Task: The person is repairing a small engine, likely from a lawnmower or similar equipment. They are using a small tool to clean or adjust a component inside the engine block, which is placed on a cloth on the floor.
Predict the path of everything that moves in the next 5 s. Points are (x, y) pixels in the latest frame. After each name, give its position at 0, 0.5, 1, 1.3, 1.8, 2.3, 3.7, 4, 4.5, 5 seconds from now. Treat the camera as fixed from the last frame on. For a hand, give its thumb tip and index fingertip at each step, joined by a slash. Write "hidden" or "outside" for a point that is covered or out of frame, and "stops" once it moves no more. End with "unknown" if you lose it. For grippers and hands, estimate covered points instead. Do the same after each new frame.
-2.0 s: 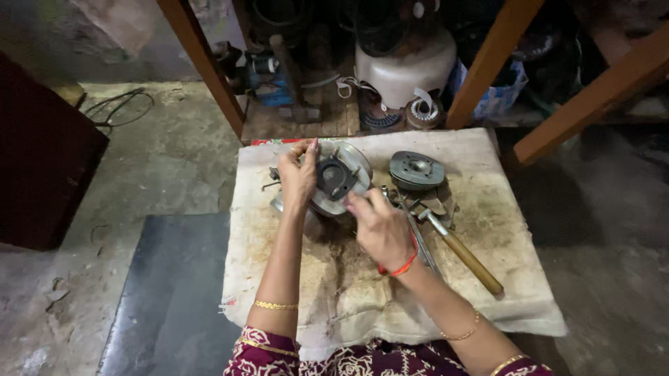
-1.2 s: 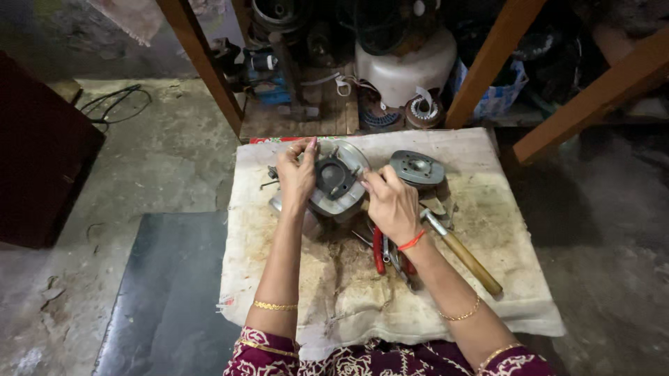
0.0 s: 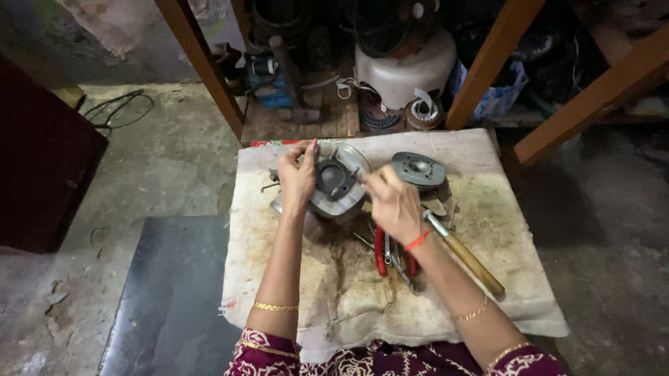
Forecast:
small brown piece of sandpaper: (362, 178) (360, 178) (361, 184) (353, 192) (355, 189) (346, 197) (343, 206) (361, 182) (361, 181) (359, 189)
right hand: (368, 188)/(363, 181) (366, 182)/(364, 175) (362, 191)/(360, 182) (357, 202)/(355, 192) (358, 196)/(358, 185) (349, 205)/(349, 195) (348, 213)/(346, 203) (364, 188)/(364, 180) (363, 189)/(361, 179) (361, 192)/(360, 184)

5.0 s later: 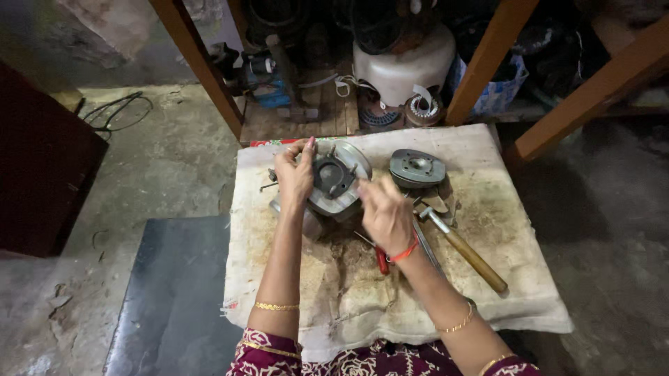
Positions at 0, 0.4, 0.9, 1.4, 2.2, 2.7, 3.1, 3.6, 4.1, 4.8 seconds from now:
small brown piece of sandpaper: (359, 186) (340, 207) (367, 187) (353, 191) (360, 171) (359, 172) (358, 171) (358, 170) (362, 176) (358, 168)
right hand: (361, 190)/(359, 182) (346, 214)/(345, 205) (364, 193)/(364, 186) (357, 202)/(356, 193) (365, 176)/(361, 167) (368, 176)/(362, 170) (367, 173)/(361, 168) (369, 175)/(360, 168) (367, 181)/(363, 172) (365, 175)/(363, 163)

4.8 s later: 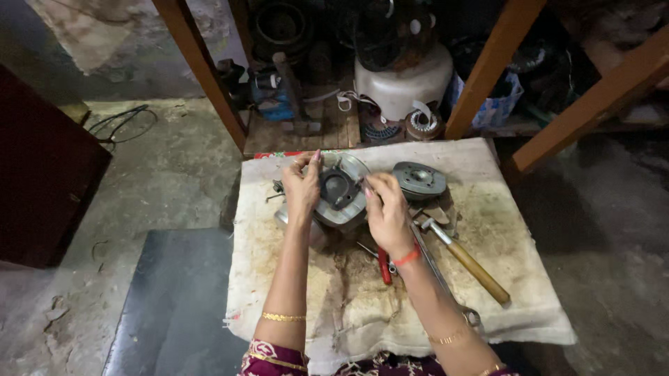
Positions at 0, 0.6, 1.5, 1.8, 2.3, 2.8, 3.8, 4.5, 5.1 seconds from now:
small brown piece of sandpaper: (363, 182) (355, 171) (358, 171) (367, 186) (367, 186) (367, 186) (371, 176) (357, 161) (361, 164)
right hand: (370, 188)/(368, 177) (365, 182)/(358, 170) (364, 189)/(357, 167) (367, 199)/(360, 174) (366, 197)/(360, 173) (365, 196)/(359, 172) (384, 184)/(377, 170) (352, 168)/(362, 171) (354, 170)/(365, 156)

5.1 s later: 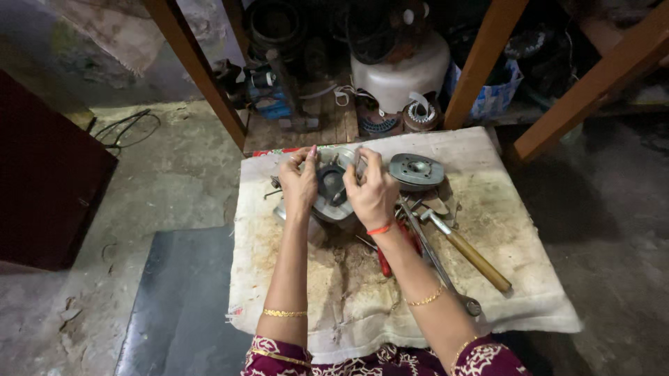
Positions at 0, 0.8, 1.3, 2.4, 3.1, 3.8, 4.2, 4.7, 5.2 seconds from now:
small brown piece of sandpaper: (356, 158) (346, 162) (346, 165) (347, 157) (353, 161) (363, 156) (349, 182) (369, 173) (385, 154)
right hand: (350, 164)/(360, 150) (350, 171)/(365, 152) (350, 173)/(365, 156) (349, 165)/(359, 151) (349, 166)/(362, 155) (376, 159)/(374, 154) (372, 177)/(351, 176) (383, 182)/(365, 163) (395, 164)/(384, 147)

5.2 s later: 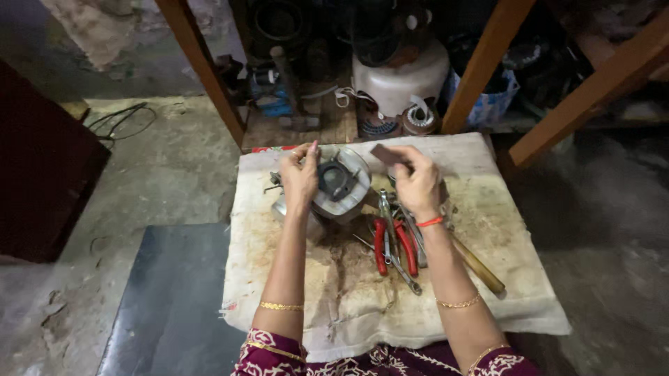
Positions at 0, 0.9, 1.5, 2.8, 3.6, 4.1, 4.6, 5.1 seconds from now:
small brown piece of sandpaper: (385, 156) (346, 178) (365, 181) (357, 164) (338, 148) (332, 148) (339, 151) (341, 153)
right hand: (394, 166)/(384, 149) (367, 180)/(350, 171) (366, 189)/(361, 167) (358, 188)/(365, 162) (357, 156)/(345, 140) (351, 157)/(340, 146) (354, 168)/(349, 149) (358, 165)/(353, 150)

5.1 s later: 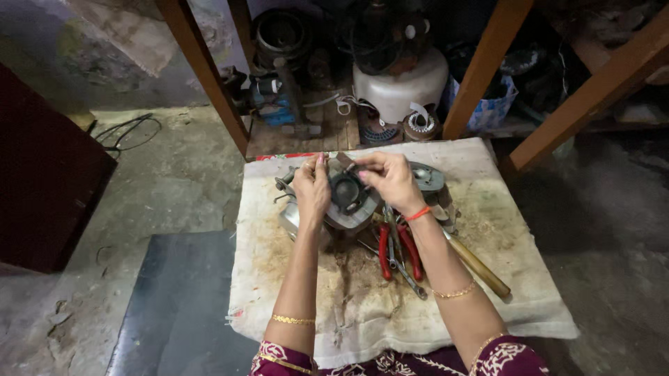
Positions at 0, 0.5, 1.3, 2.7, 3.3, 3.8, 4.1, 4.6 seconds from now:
small brown piece of sandpaper: (345, 162) (336, 164) (343, 149) (336, 158) (341, 159) (335, 159) stops
right hand: (361, 174)/(357, 160) (346, 165)/(354, 161) (341, 156)/(349, 159) (346, 163)/(349, 157) (344, 162)/(349, 160) (345, 168)/(347, 156) (335, 161)/(347, 161) (342, 165)/(348, 162)

